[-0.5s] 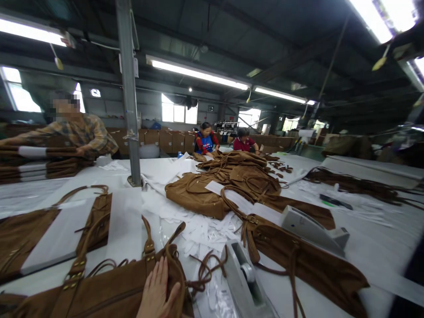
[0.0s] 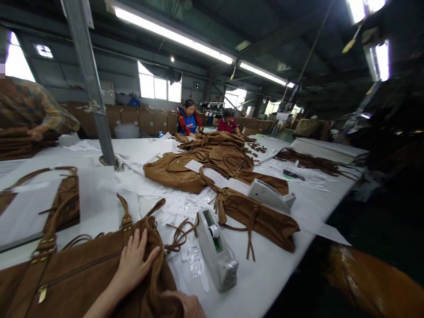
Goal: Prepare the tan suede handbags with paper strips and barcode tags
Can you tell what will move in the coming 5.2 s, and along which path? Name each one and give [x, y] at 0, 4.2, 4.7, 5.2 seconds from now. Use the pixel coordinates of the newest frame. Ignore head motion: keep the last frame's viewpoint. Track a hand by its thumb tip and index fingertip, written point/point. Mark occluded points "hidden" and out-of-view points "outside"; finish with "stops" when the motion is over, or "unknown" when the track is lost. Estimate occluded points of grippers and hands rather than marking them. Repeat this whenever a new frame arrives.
tan suede handbag: [89, 278] outside outside [11, 284]
right hand: outside/[162, 283] outside unknown

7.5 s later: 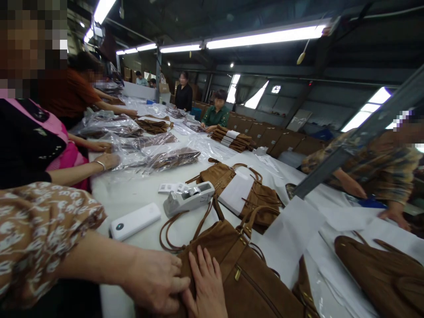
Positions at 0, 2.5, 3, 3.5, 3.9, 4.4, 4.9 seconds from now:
tan suede handbag: [232, 278] [225, 274] [223, 296] outside outside outside outside
white paper strip: [288, 240] hidden outside outside outside outside outside

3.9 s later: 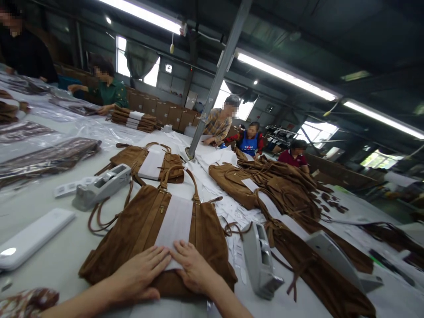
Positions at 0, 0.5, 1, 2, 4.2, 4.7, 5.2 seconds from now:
white paper strip: [175, 228] [173, 247] [175, 264] [181, 232] hidden hidden [178, 229]
left hand: [155, 293]/[172, 257] [155, 289]/[170, 267] [163, 274]/[164, 281] [169, 236]/[167, 240] unknown
right hand: [176, 269]/[168, 248] outside [181, 249]/[182, 264] [187, 236]/[191, 229] [289, 296]/[284, 309] [278, 299]/[278, 316] [233, 253]/[232, 264]

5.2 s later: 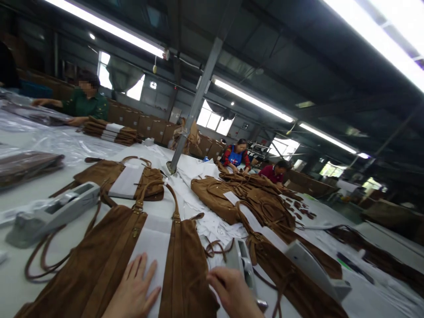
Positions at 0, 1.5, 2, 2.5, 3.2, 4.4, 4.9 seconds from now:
white paper strip: [150, 256] [152, 252] [149, 257] [151, 257] [149, 257] hidden [153, 239]
left hand: [160, 285]/[157, 262] [159, 286]/[157, 262] [151, 292]/[154, 271] stops

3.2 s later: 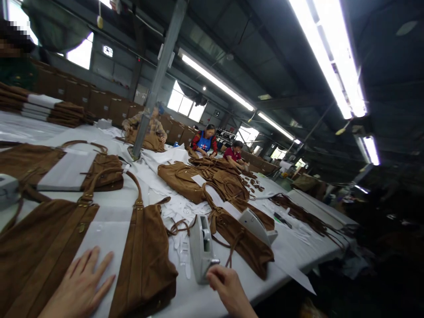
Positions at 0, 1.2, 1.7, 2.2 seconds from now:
tan suede handbag: [93, 256] [93, 256] [93, 256] [98, 246]
white paper strip: [104, 247] hidden [108, 228] [105, 244]
right hand: [209, 277]/[210, 286] [120, 221]/[120, 214] [114, 226]/[117, 216] [120, 231]/[130, 214]

